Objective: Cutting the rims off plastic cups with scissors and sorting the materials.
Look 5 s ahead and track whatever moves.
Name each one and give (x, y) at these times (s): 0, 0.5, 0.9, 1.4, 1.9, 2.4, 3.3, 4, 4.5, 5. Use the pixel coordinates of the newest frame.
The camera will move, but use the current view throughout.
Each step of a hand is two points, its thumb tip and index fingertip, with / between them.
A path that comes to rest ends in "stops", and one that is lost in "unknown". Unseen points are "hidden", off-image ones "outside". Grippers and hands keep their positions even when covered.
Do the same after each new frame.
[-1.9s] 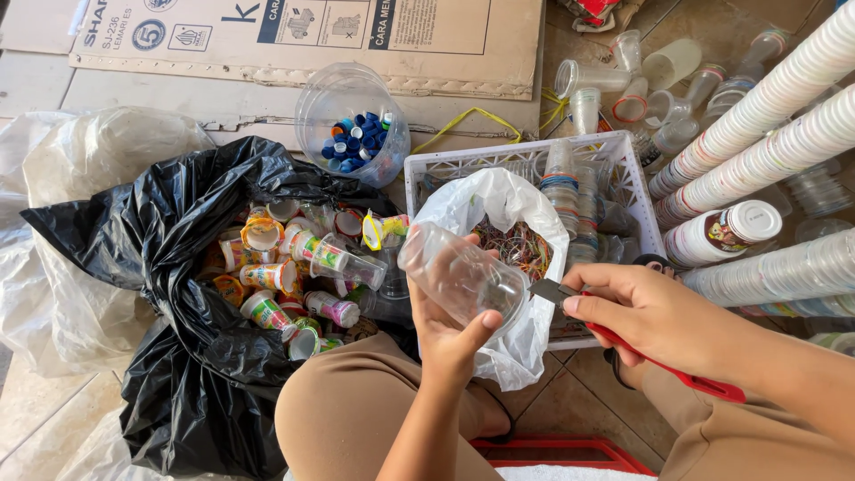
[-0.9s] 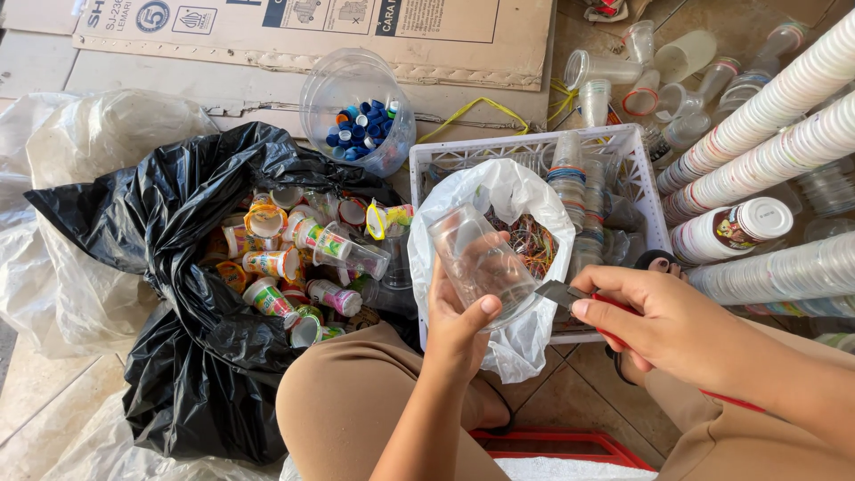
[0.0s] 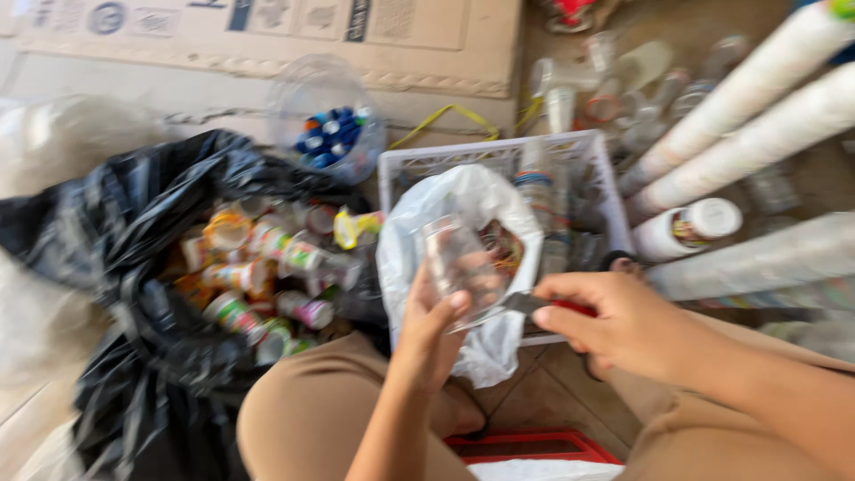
clear plastic cup: (464, 273) (462, 276) (458, 282) (454, 283) (457, 279) (462, 275) (464, 254) (465, 255) (461, 257) (477, 262)
red utility knife: (574, 311) (609, 356) (610, 359) (614, 369) (611, 363) (610, 356) (634, 350) stops
thin clear cup rim: (482, 317) (494, 316) (497, 315) (498, 309) (502, 306) (506, 301) (536, 277) (532, 278) (531, 274) (543, 280)
left hand: (463, 301)/(450, 232) (480, 305)/(442, 237) (482, 305)/(431, 243) (478, 301)/(419, 242) (485, 297)/(421, 246) (466, 301)/(424, 246) (488, 297)/(405, 241) (489, 308)/(405, 238) (483, 304)/(403, 239) (499, 308)/(419, 237)
right hand: (548, 321)/(533, 320) (543, 312)/(535, 325) (548, 309)/(538, 324) (547, 311)/(543, 330) (548, 310)/(548, 326) (550, 306)/(550, 322) (565, 280)/(555, 290) (567, 289)/(558, 300) (568, 289)/(556, 301) (576, 277)/(562, 304)

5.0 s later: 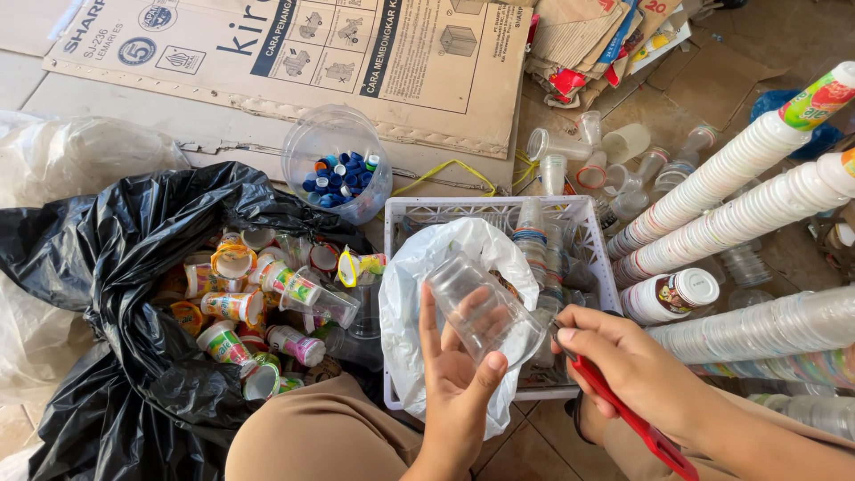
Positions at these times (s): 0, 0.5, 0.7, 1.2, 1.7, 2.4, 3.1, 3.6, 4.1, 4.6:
clear plastic cup: (482, 313) (457, 298) (411, 287) (406, 303) (503, 329) (545, 355) (547, 360) (546, 358) outside (391, 254)
red utility knife: (621, 406) (620, 394) (591, 337) (661, 349) (696, 373) (564, 459) outside outside (572, 458) (592, 458)
thin clear cup rim: (542, 335) (561, 310) hidden hidden hidden hidden hidden hidden hidden hidden
left hand: (504, 360)/(427, 285) (483, 337)/(398, 286) (435, 315)/(359, 284) (417, 334)/(371, 294) (483, 352)/(500, 314) (542, 394)/(530, 320) (547, 405)/(531, 323) (543, 400)/(531, 322) outside (394, 291)/(381, 241)
right hand: (571, 334)/(557, 359) (554, 321)/(573, 360) (558, 345)/(590, 360) (584, 335)/(586, 330) (650, 367)/(650, 328) (564, 444)/(548, 437) (577, 449)/(553, 444) (573, 450)/(551, 447) (576, 448)/(558, 438) (593, 433)/(576, 423)

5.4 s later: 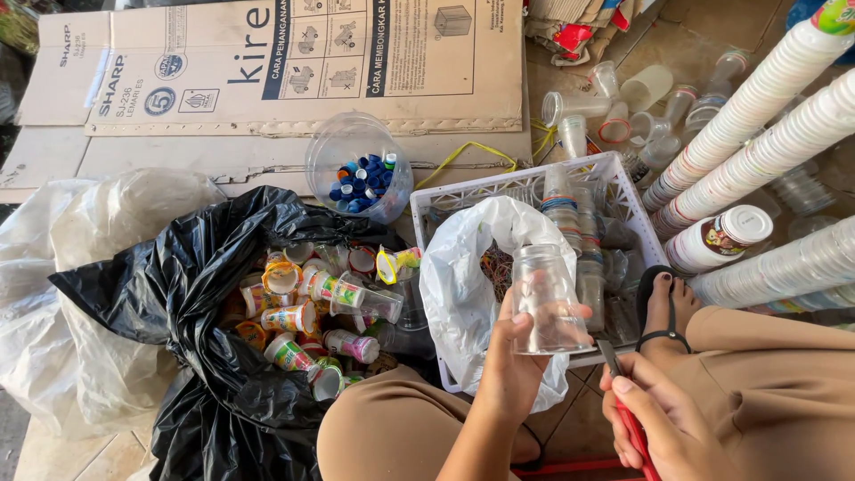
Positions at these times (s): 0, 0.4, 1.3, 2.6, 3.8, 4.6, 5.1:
clear plastic cup: (548, 299) (548, 308) (548, 315) (551, 312) (549, 310) (567, 319) (585, 325)
red utility knife: (633, 428) (629, 431) (628, 441) (634, 435) (615, 439) (599, 423) (596, 412)
left hand: (521, 320)/(545, 270) (523, 329)/(544, 272) (535, 344)/(526, 273) (552, 337)/(522, 279) (561, 333)/(516, 285) (590, 343)/(538, 289) (562, 341)/(553, 292)
right hand: (622, 385)/(604, 389) (617, 385)/(599, 393) (616, 392)/(597, 398) (625, 399)/(609, 400) (607, 403)/(593, 400) (570, 427)/(571, 407) (580, 425)/(576, 380)

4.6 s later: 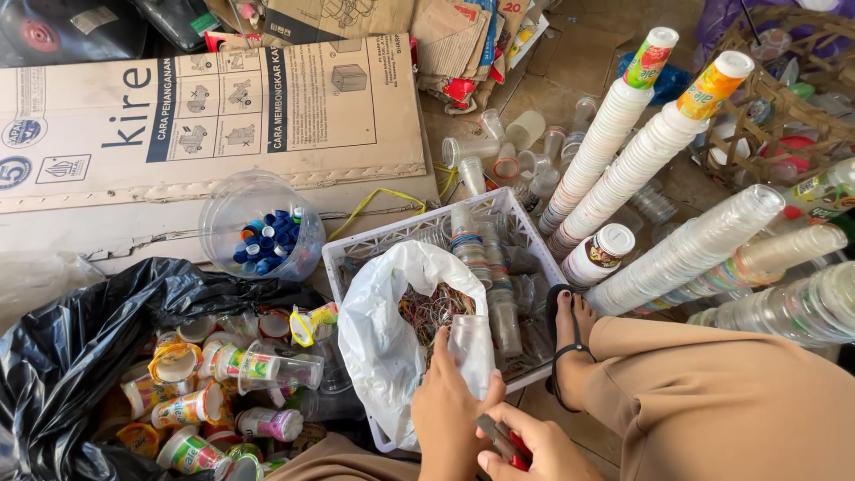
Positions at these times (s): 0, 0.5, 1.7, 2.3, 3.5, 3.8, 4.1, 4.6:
clear plastic cup: (470, 354) (488, 356) (498, 363) (488, 368) (480, 357) (465, 355) stops
red utility knife: (513, 452) (510, 440) (524, 438) (545, 433) (538, 457) (549, 444) (535, 457) (538, 453)
left hand: (494, 374)/(440, 330) (471, 375)/(455, 330) (481, 376)/(466, 341) (509, 395)/(457, 345) (500, 389)/(447, 341) (439, 369)/(457, 335) (445, 376)/(447, 337) (452, 374)/(446, 337)
right hand: (488, 462)/(487, 441) (498, 457)/(489, 412) (510, 458)/(502, 425) (523, 452)/(519, 415) (517, 472)/(506, 456) (549, 403)/(536, 386) (527, 423)/(508, 408) (531, 417)/(515, 396)

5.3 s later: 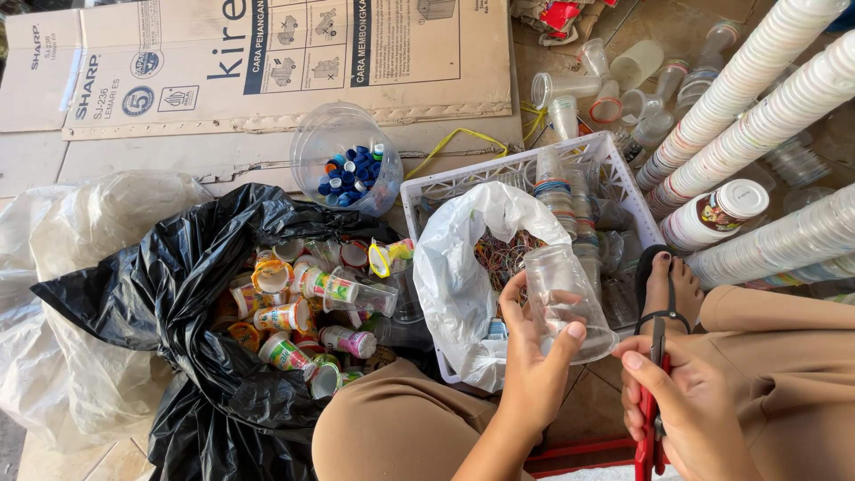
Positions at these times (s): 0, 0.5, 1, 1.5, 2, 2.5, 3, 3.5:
clear plastic cup: (566, 303) (570, 304) (574, 300) (468, 274) (514, 287) (559, 310) (568, 314) (569, 310)
red utility knife: (651, 406) (650, 407) (661, 393) (615, 362) (636, 397) (645, 428) (630, 436) (632, 443)
left hand: (575, 332)/(531, 275) (581, 332)/(541, 275) (585, 328)/(543, 272) (483, 294)/(430, 260) (486, 295)/(504, 279) (530, 339)/(545, 276) (550, 346)/(548, 282) (567, 354)/(535, 271)
right hand: (631, 360)/(618, 355) (634, 356)/(621, 354) (632, 354)/(630, 348) (588, 311)/(582, 311) (638, 343)/(609, 335) (651, 398)/(620, 392) (635, 402)/(608, 396) (629, 405)/(604, 407)

